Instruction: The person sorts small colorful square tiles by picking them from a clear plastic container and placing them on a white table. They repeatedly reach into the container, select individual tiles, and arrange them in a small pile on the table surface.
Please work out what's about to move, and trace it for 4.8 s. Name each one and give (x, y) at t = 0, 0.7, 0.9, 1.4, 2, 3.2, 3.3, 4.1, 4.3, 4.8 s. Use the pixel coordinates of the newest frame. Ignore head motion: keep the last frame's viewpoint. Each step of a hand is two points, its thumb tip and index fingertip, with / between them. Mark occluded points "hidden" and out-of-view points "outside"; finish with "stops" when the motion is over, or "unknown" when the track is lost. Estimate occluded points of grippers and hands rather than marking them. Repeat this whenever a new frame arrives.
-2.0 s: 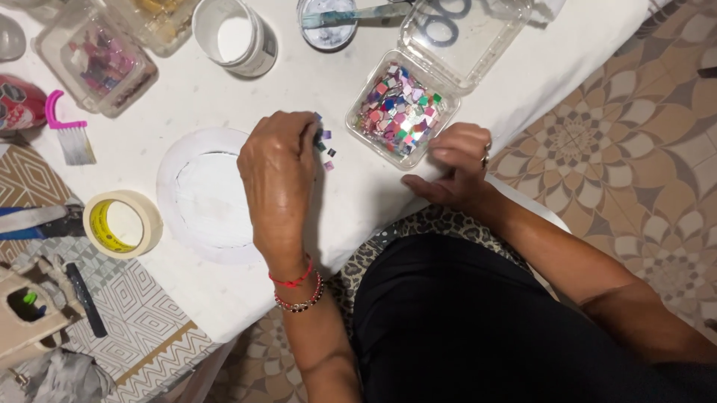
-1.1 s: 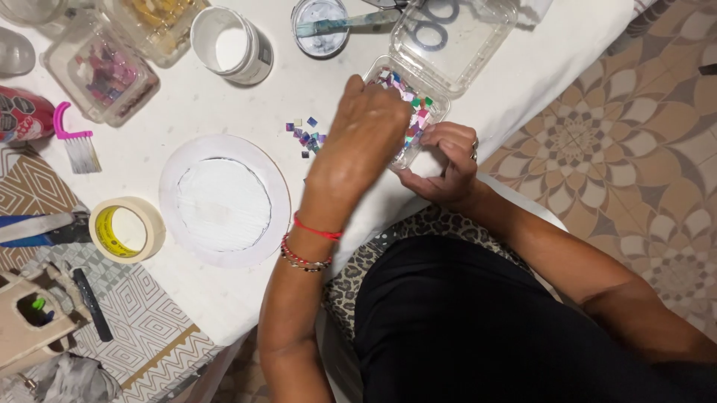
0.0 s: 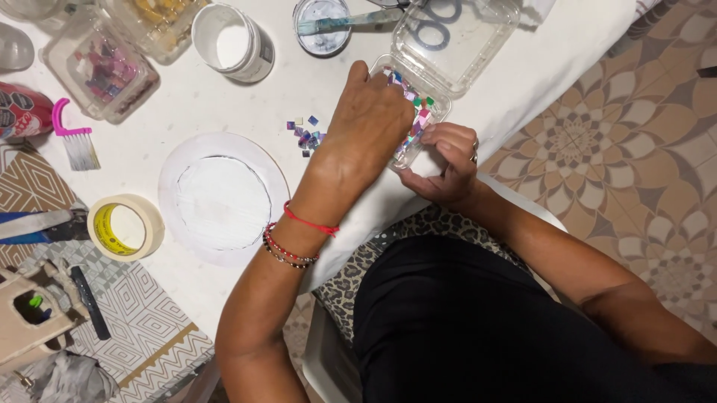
left hand: (388, 119)/(391, 133) (302, 131)/(307, 122) (310, 149)/(313, 142) (253, 150)/(244, 134) (299, 166)/(309, 154) (290, 167)/(283, 154) (308, 170)/(312, 157) (366, 177)/(379, 160) stops
right hand: (399, 162)/(442, 144) (399, 187)/(423, 145) (417, 103)/(419, 98) (380, 104)/(400, 90) (393, 98)/(394, 83) (305, 108)/(307, 92) (362, 85)/(367, 77) (389, 151)/(390, 148) (397, 118)/(403, 122) (393, 127)/(416, 132)

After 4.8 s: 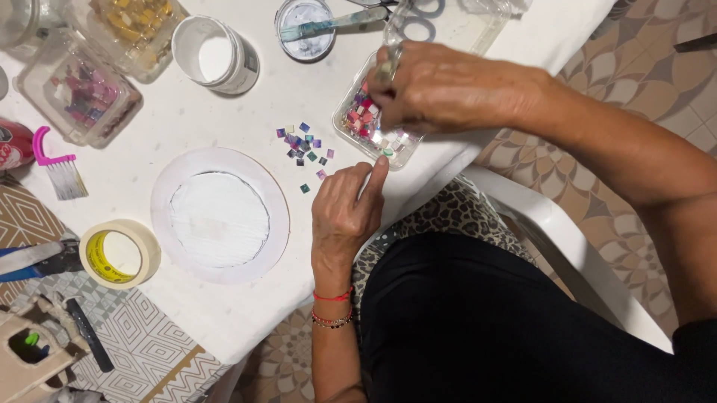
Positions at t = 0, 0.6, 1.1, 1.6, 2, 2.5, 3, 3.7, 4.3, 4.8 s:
left hand: (368, 179)/(383, 160) (367, 178)/(381, 160) (365, 180)/(381, 161) (376, 149)/(342, 124) (290, 154)/(293, 147) (282, 186)/(284, 163) (270, 202)/(264, 184) (280, 165)/(278, 153) (284, 127)/(289, 135) (287, 122)/(284, 113)
right hand: (392, 126)/(416, 129) (382, 127)/(404, 117) (385, 111)/(411, 124) (368, 127)/(361, 113) (393, 129)/(404, 130) (376, 140)/(398, 121) (402, 126)/(393, 112) (297, 112)/(315, 111) (389, 94)/(379, 84) (399, 88)/(409, 78)

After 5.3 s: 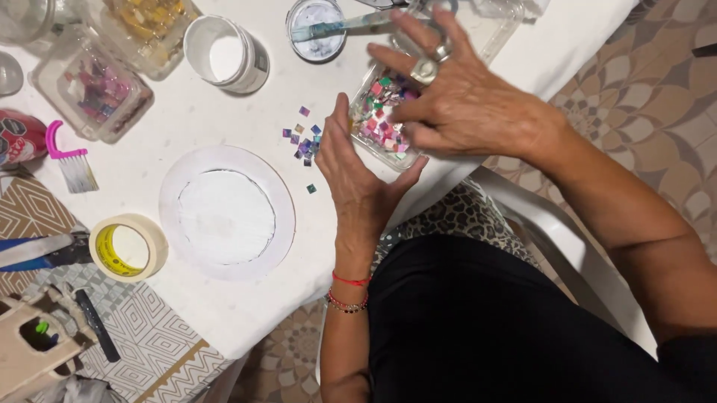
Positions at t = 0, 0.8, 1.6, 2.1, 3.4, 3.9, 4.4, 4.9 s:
left hand: (423, 154)/(335, 113) (426, 156)/(328, 125) (430, 159)/(347, 102) (433, 161)/(351, 104) (431, 158)/(340, 119) (426, 156)/(327, 127) stops
right hand: (405, 128)/(411, 138) (426, 79)/(391, 73) (424, 104)/(401, 109) (419, 108)/(407, 114) (414, 108)/(397, 84) (398, 134)/(363, 124) (395, 126)/(391, 130) (382, 130)/(361, 138)

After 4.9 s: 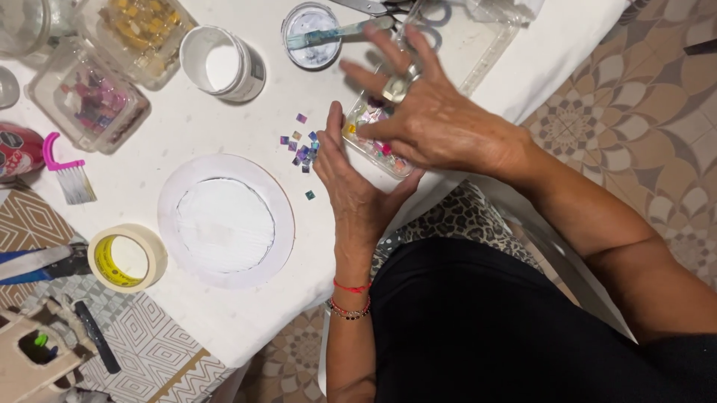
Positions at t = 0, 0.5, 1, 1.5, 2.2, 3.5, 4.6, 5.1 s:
left hand: (423, 159)/(321, 133) (419, 162)/(321, 132) (414, 163)/(325, 131) (414, 163)/(326, 132) (416, 164)/(325, 129) (416, 164)/(328, 129) (416, 163)/(325, 123) (431, 172)/(350, 107)
right hand: (378, 135)/(356, 143) (389, 137)/(381, 122) (382, 110)/(374, 106) (387, 126)/(387, 115) (412, 136)/(396, 125) (386, 125)/(376, 111) (392, 112)/(385, 96) (426, 127)/(417, 106)

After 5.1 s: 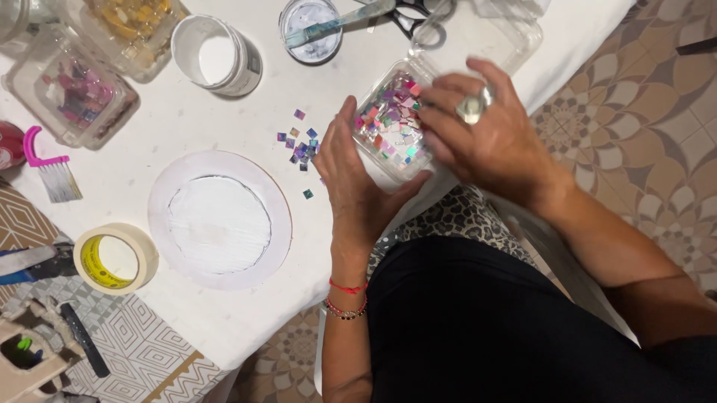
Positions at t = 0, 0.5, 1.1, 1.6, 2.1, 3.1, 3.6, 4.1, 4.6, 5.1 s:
clear hinged plastic container of colorful tiles: (404, 119) (429, 107) stops
small dark square tile: hidden hidden hidden hidden hidden (366, 155) (314, 139) (331, 126) stops
left hand: (433, 174)/(351, 106) (384, 161)/(397, 143) (402, 155)/(399, 154) (401, 154)/(396, 159) (433, 169)/(405, 153) (367, 168)/(348, 165) (307, 149)/(304, 138) (292, 129)/(289, 115) (479, 133)/(476, 103) (431, 127)/(444, 111)
right hand: (429, 128)/(421, 106) (375, 164)/(412, 82) (413, 170)/(431, 117) (484, 117)/(463, 91) (430, 114)/(434, 128) (365, 155)/(360, 137) (414, 138)/(417, 129) (495, 53)/(492, 43) (490, 59)/(494, 39) (497, 59)/(495, 34)

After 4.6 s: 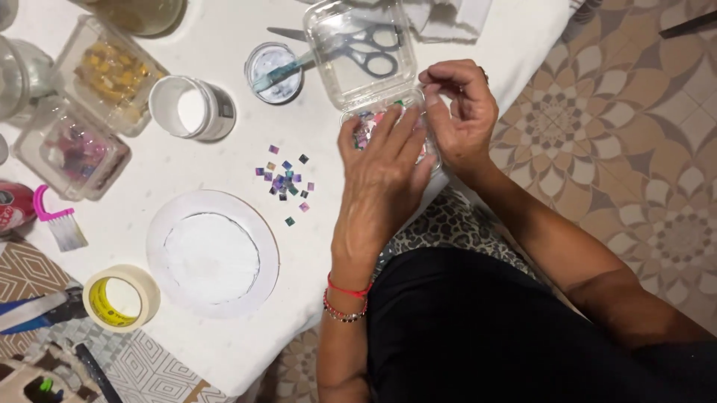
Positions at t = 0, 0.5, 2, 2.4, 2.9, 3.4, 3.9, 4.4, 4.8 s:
left hand: (432, 154)/(425, 128) (387, 154)/(393, 140) (380, 130)/(381, 139) (276, 169)/(271, 165) (413, 144)/(413, 150) (390, 140)/(397, 129) (371, 142)/(331, 101) (377, 138)/(407, 106) (380, 156)/(383, 159)

